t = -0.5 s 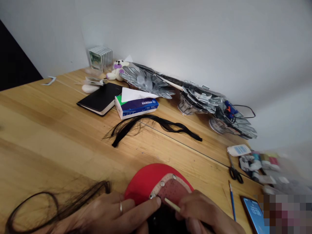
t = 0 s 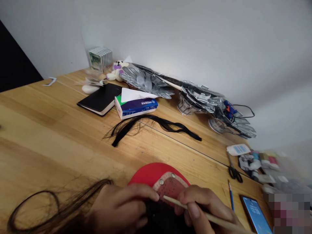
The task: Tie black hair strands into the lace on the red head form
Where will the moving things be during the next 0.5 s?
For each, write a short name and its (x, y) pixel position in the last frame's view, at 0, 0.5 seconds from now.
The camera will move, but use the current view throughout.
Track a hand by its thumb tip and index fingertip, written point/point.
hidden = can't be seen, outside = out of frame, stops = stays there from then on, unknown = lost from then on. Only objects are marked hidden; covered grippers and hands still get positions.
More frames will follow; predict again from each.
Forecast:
thin looped bunch of black hair strands: (68, 210) (56, 218)
left hand: (165, 204)/(160, 190) (151, 195)/(158, 203)

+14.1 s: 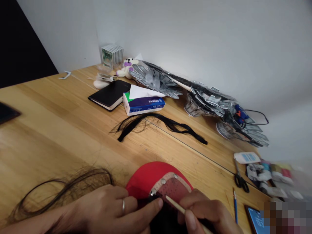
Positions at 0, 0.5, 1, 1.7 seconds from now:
wooden-handled ventilating needle: hidden hidden (223, 217) (254, 217)
thin looped bunch of black hair strands: (73, 182) (71, 184) (66, 190) (67, 196)
left hand: (146, 228)/(158, 205) (156, 213)/(153, 220) (153, 192)/(160, 197) (148, 189)/(147, 204)

